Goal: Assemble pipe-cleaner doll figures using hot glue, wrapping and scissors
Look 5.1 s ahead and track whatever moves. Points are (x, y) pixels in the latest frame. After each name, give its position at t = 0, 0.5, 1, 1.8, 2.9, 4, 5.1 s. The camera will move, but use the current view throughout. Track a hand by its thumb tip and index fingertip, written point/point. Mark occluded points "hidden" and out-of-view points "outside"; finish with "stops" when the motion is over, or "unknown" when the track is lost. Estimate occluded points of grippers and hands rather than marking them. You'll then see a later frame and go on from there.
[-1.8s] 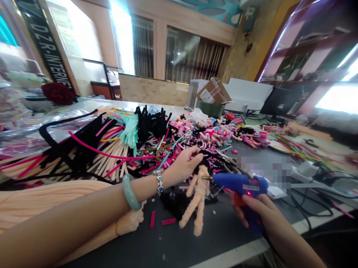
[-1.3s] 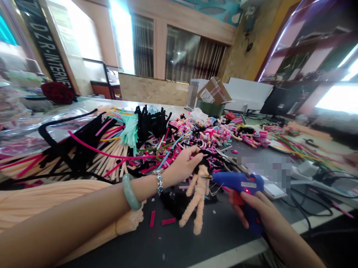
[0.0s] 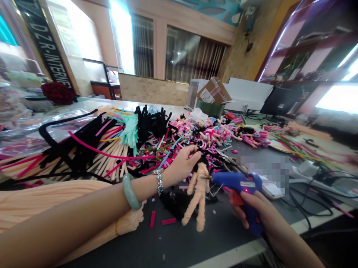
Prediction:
peach pipe-cleaner doll with black hair: (200, 188) (200, 186) (200, 184) (200, 183) (201, 181) (200, 176) (200, 176)
left hand: (202, 152)/(196, 159) (201, 152)/(195, 159) (198, 150)/(194, 156) (197, 148)/(193, 155) (193, 147)/(196, 152) (194, 146)/(194, 149) (194, 145)/(194, 148)
right hand: (236, 189)/(230, 201) (235, 192)/(228, 204) (235, 192)/(229, 206) (241, 190)/(239, 208) (237, 185)/(231, 200) (235, 185)/(228, 198) (238, 187)/(231, 200)

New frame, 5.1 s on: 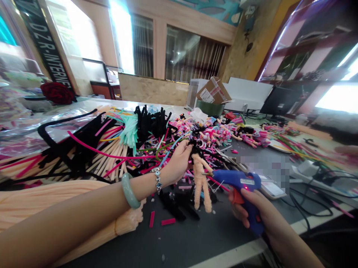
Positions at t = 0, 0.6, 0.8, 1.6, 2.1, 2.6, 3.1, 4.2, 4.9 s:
left hand: (193, 145)/(194, 148) (197, 146)/(196, 149) (196, 146)/(198, 149) (199, 147)/(199, 149) (200, 147)/(200, 150) (198, 148)/(198, 149) (209, 152)/(200, 151) stops

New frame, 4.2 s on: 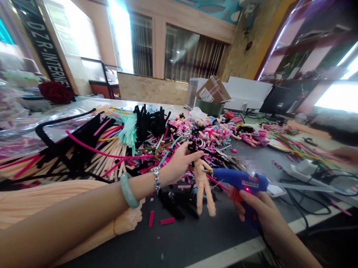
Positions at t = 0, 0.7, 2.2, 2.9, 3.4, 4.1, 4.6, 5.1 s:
peach pipe-cleaner doll with black hair: (201, 178) (200, 179) (201, 183) (202, 180) (200, 176) (196, 170) (191, 160) (188, 154)
blue hot glue gun: (243, 182) (242, 184) (245, 186) (243, 196) (243, 205) (276, 152) (270, 154) (267, 154)
left hand: (206, 152)/(198, 148) (206, 151)/(198, 149) (208, 154)/(199, 151) (207, 152)/(197, 152) (203, 149)/(193, 151) (198, 146)/(190, 147) (192, 139)/(184, 140) (186, 132)/(178, 136)
right hand: (236, 188)/(228, 194) (236, 191)/(227, 198) (237, 193)/(229, 194) (232, 201)/(233, 203) (238, 209)/(235, 197) (264, 154)/(268, 161) (261, 154)/(266, 163) unknown

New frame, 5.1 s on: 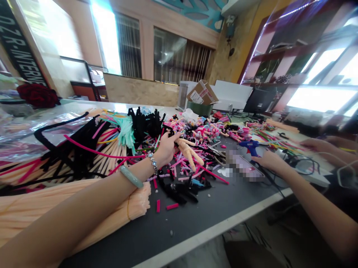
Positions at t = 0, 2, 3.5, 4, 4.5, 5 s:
hot pink pipe-cleaner piece: (215, 176) (198, 152) stops
left hand: (183, 131)/(176, 135) (186, 138)/(181, 142) (190, 149)/(184, 141) stops

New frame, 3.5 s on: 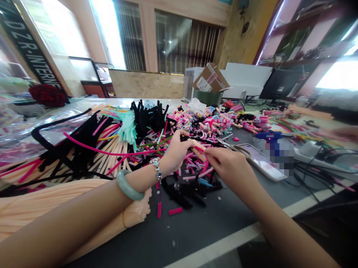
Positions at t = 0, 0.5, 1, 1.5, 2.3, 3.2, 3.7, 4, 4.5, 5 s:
peach pipe-cleaner doll with black hair: (194, 147) (193, 147) (194, 146) (194, 146) (197, 143) (170, 119) (168, 118) (166, 118) (166, 118) (172, 122)
hot pink pipe-cleaner piece: (205, 151) (204, 150) (205, 152) (205, 150) (207, 148) (183, 114) (178, 114) (177, 113) (177, 113) (183, 118)
hot pink pipe-cleaner piece: hidden hidden hidden hidden hidden hidden hidden hidden (175, 153) (186, 154)
left hand: (195, 144)/(188, 135) (196, 144)/(188, 135) (195, 144)/(188, 135) (196, 145)/(188, 135) (197, 140)/(189, 131) (165, 115)/(153, 109) (160, 114)/(150, 109) (159, 114)/(149, 109) (159, 114)/(148, 109) (164, 117)/(154, 111)
right hand: (204, 154)/(205, 155) (205, 153)/(204, 154) (205, 154)/(200, 151) (205, 154)/(202, 151) (212, 149)/(215, 142) (187, 152)/(189, 153) (173, 150)/(169, 153) (178, 150)/(176, 152) (184, 146)/(183, 149) (195, 148)/(195, 145)

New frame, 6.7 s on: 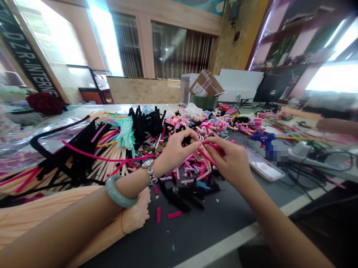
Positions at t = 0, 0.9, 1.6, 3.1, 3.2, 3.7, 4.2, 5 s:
peach pipe-cleaner doll with black hair: (200, 147) (189, 140) (193, 144) stops
hot pink pipe-cleaner piece: (211, 144) (199, 130) (203, 136) (202, 146) (202, 146) (200, 147) stops
hot pink pipe-cleaner piece: (207, 157) (199, 147) (202, 153) (200, 149) stops
left hand: (202, 143)/(200, 144) (186, 131)/(185, 136) (193, 136)/(191, 140) (190, 142)/(190, 133) (191, 142)/(190, 133) (190, 143)/(190, 135) (191, 143)/(190, 136) (192, 140)/(189, 136)
right hand: (207, 146)/(203, 143) (230, 132)/(231, 142) (214, 141)/(213, 130) (209, 149)/(204, 147) (208, 150)/(202, 147) (206, 152)/(196, 144) stops

